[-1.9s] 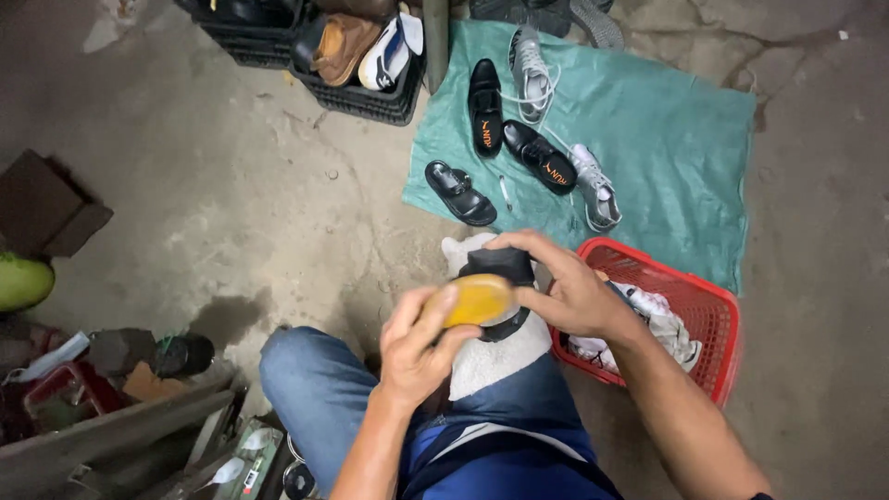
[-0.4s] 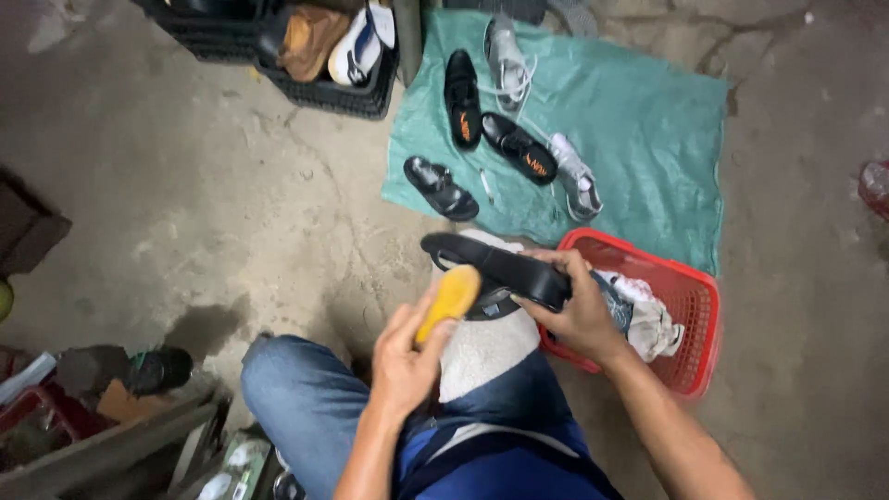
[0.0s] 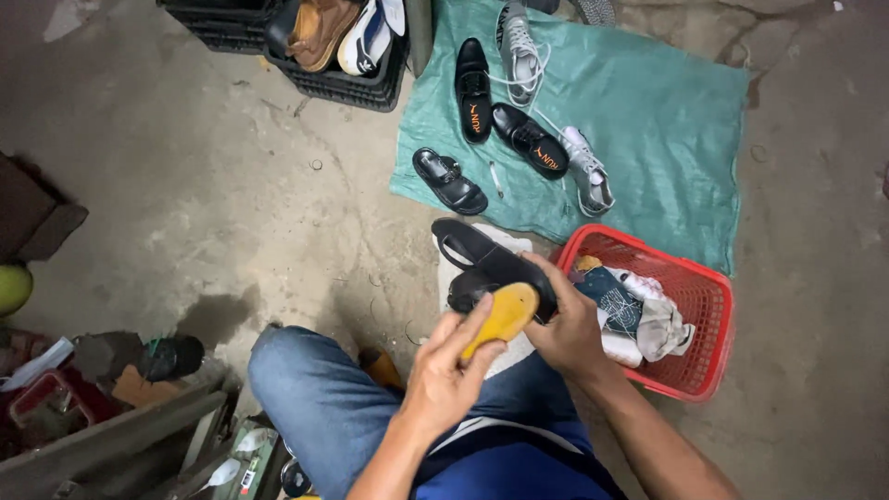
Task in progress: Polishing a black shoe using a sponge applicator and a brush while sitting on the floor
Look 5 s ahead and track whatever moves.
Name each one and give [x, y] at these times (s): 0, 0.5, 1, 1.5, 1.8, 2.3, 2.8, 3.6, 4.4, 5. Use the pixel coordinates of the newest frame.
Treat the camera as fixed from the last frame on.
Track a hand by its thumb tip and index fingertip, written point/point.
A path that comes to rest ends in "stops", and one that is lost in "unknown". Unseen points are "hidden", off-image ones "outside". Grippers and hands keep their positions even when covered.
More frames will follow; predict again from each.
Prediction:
yellow wooden shoe brush: [497, 321] [481, 308] [447, 293] [427, 271] [417, 271] [467, 318] [458, 322] [432, 268] [458, 295] [461, 304]
black strap sandal: [492, 268] [486, 275] [493, 295] [499, 289] [493, 287] [479, 272] [463, 269] [519, 288] [509, 279] [508, 277]
left hand: [488, 338]/[477, 293] [480, 332]/[469, 286] [458, 321]/[450, 284] [431, 289]/[421, 259] [429, 298]/[415, 263] [460, 338]/[442, 289] [453, 342]/[438, 295] [441, 289]/[428, 256] [467, 310]/[464, 274] [470, 312]/[466, 277]
right hand: [512, 306]/[527, 255] [518, 331]/[518, 273] [524, 336]/[517, 287] [528, 329]/[526, 280] [524, 326]/[515, 279] [496, 319]/[499, 266] [498, 315]/[476, 257] [547, 335]/[550, 277] [536, 289]/[549, 270] [537, 283]/[550, 262]

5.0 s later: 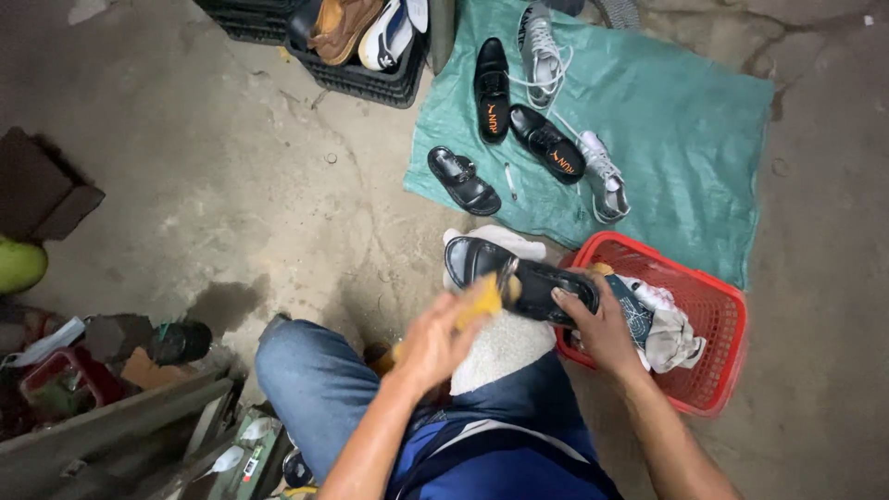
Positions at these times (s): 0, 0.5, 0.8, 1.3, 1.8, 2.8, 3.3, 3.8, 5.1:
yellow wooden shoe brush: [475, 306] [484, 314] [471, 326] [474, 307] [482, 341] [482, 341] [473, 275] [465, 311] [451, 276]
black strap sandal: [522, 281] [515, 283] [519, 279] [499, 278] [491, 272] [503, 273] [511, 293] [517, 284] [535, 291]
left hand: [484, 314]/[481, 279] [476, 324]/[483, 299] [465, 342]/[464, 307] [477, 330]/[465, 291] [473, 350]/[475, 316] [472, 360]/[473, 323] [475, 300]/[466, 262] [460, 330]/[459, 292] [456, 300]/[446, 264]
right hand: [552, 288]/[565, 268] [551, 291]/[564, 267] [556, 288]/[564, 273] [514, 335]/[538, 288] [505, 339]/[529, 284] [540, 324]/[549, 282] [542, 331]/[541, 294] [554, 310]/[553, 281] [577, 308]/[567, 304]

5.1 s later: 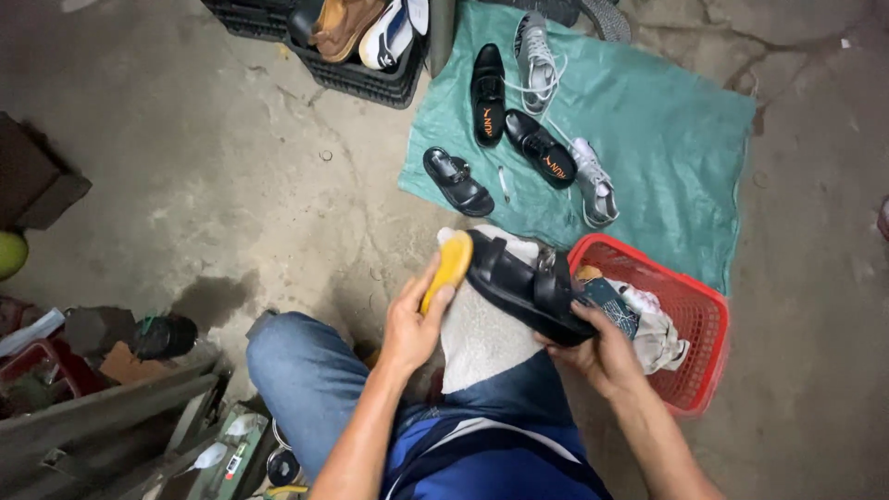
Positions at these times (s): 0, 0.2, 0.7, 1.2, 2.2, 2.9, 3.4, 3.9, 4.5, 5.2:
yellow wooden shoe brush: [447, 271] [510, 328] [459, 296] [458, 284] [446, 283] [430, 277] [419, 298] [424, 302] [185, 421] [317, 494]
black strap sandal: [528, 289] [519, 279] [525, 281] [531, 275] [501, 287] [472, 290] [467, 307] [476, 307] [474, 305] [494, 293]
left hand: [452, 294]/[443, 258] [498, 341]/[494, 301] [457, 321]/[450, 283] [454, 307]/[447, 275] [448, 314]/[429, 263] [437, 310]/[415, 267] [423, 326]/[400, 286] [433, 339]/[412, 297] [232, 424]/[175, 402] [336, 499]/[289, 487]
right hand: [569, 306]/[559, 303] [561, 308]/[549, 308] [575, 286]/[572, 269] [570, 284]/[575, 264] [493, 298]/[520, 252] [465, 296]/[475, 244] [466, 312]/[468, 259] [471, 320]/[472, 264] [486, 313]/[479, 262] [500, 285]/[497, 240]

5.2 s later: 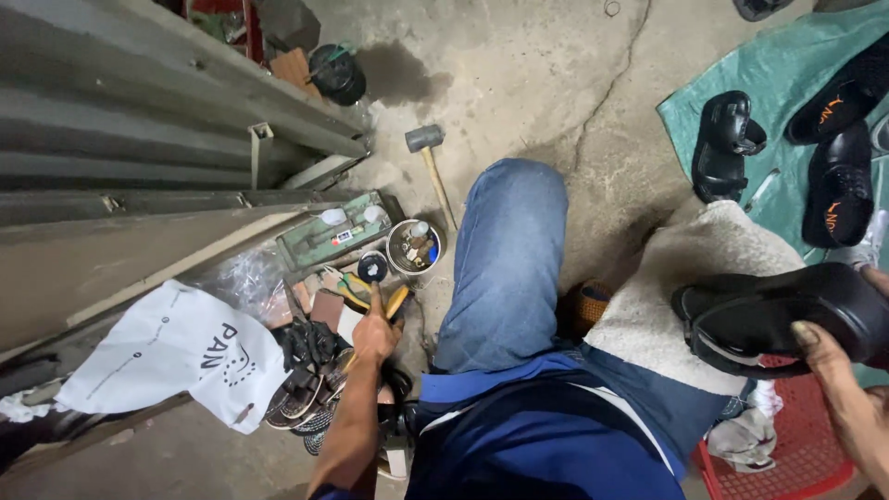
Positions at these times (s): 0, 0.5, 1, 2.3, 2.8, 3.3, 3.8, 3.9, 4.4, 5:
yellow wooden shoe brush: [389, 306] [391, 298] [392, 298] [717, 369] [705, 356] [689, 346] [702, 376] [701, 367] [719, 378] [673, 352]
black strap sandal: [778, 319] [778, 322] [792, 336] [857, 337] [855, 334] [858, 334] [851, 332] [854, 331] [835, 326] [833, 327]
left hand: [401, 321]/[372, 282] [402, 307]/[379, 273] [403, 308]/[380, 270] [687, 369]/[791, 316] [677, 362]/[775, 304] [664, 372]/[758, 285] [679, 405]/[761, 291] [680, 400]/[758, 288] [695, 397]/[805, 326] [659, 386]/[728, 278]
right hand: [803, 321]/[854, 277] [805, 327]/[863, 282] [814, 357]/[829, 331] [826, 351]/[888, 298] [823, 349]/outside [828, 351]/outside [823, 347]/outside [824, 343]/outside [810, 346]/[868, 297] [804, 343]/[876, 293]

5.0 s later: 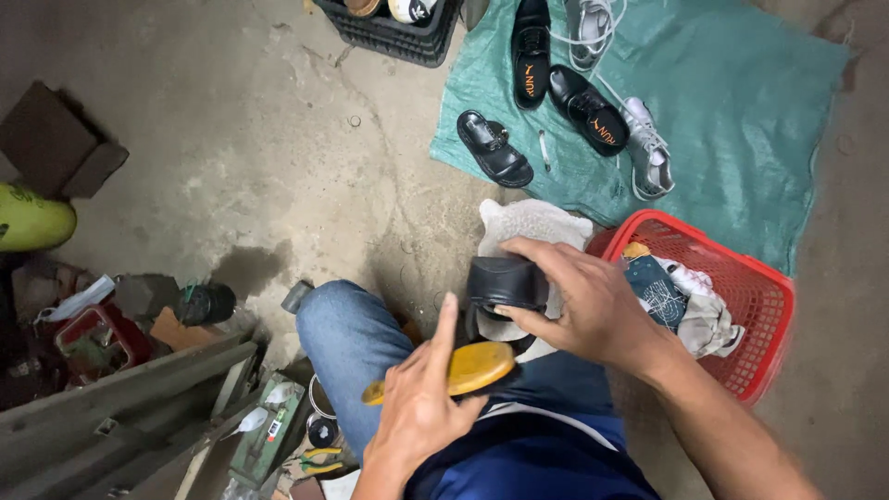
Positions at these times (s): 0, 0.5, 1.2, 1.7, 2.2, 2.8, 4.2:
yellow wooden shoe brush: [458, 372] [448, 377] [273, 453] [343, 483] [349, 453] [347, 448] [407, 439]
black strap sandal: [504, 289] [475, 299] [562, 252] [585, 263] [613, 256] [609, 262] [510, 372]
left hand: [481, 399]/[444, 298] [463, 394]/[436, 310] [293, 452]/[249, 433] [359, 479]/[317, 459] [363, 446]/[328, 430] [359, 445]/[331, 434] [461, 442]/[407, 342]
right hand: [502, 311]/[503, 251] [485, 322]/[471, 255] [558, 257]/[579, 224] [557, 234]/[558, 213] [604, 230]/[600, 215] [606, 233]/[605, 230] [507, 347]/[466, 312]

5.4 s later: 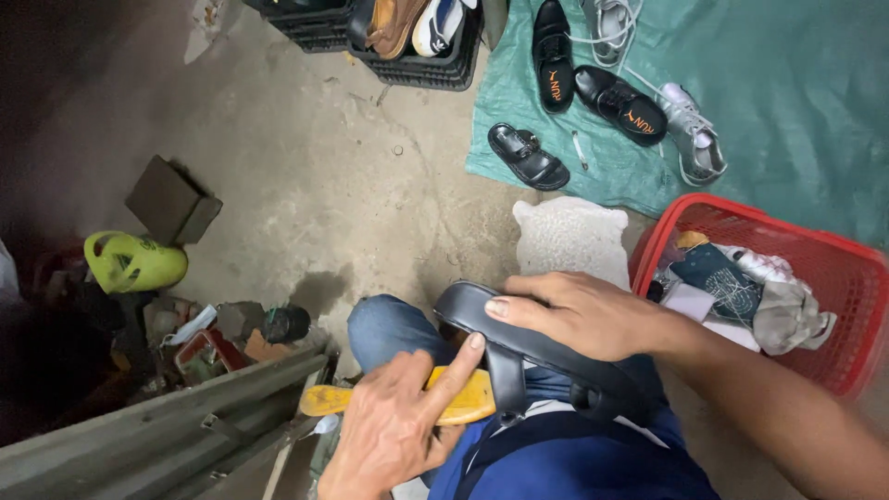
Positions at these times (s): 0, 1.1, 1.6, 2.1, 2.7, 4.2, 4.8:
yellow wooden shoe brush: [438, 396] [337, 456] [412, 458] [414, 449] [416, 444] [325, 481] [409, 443]
black strap sandal: [535, 350] [589, 313] [598, 311] [597, 317] [605, 328] [452, 384] [484, 376]
left hand: [448, 408]/[476, 342] [348, 442]/[342, 436] [425, 452]/[382, 443] [427, 441]/[390, 437] [428, 439]/[386, 433] outside/[334, 401] [458, 464]/[405, 359]
right hand: [491, 307]/[518, 332] [588, 254]/[577, 246] [595, 253]/[586, 257] [596, 264]/[591, 269] [607, 276]/[602, 276] [436, 369]/[422, 340] [482, 360]/[456, 316]

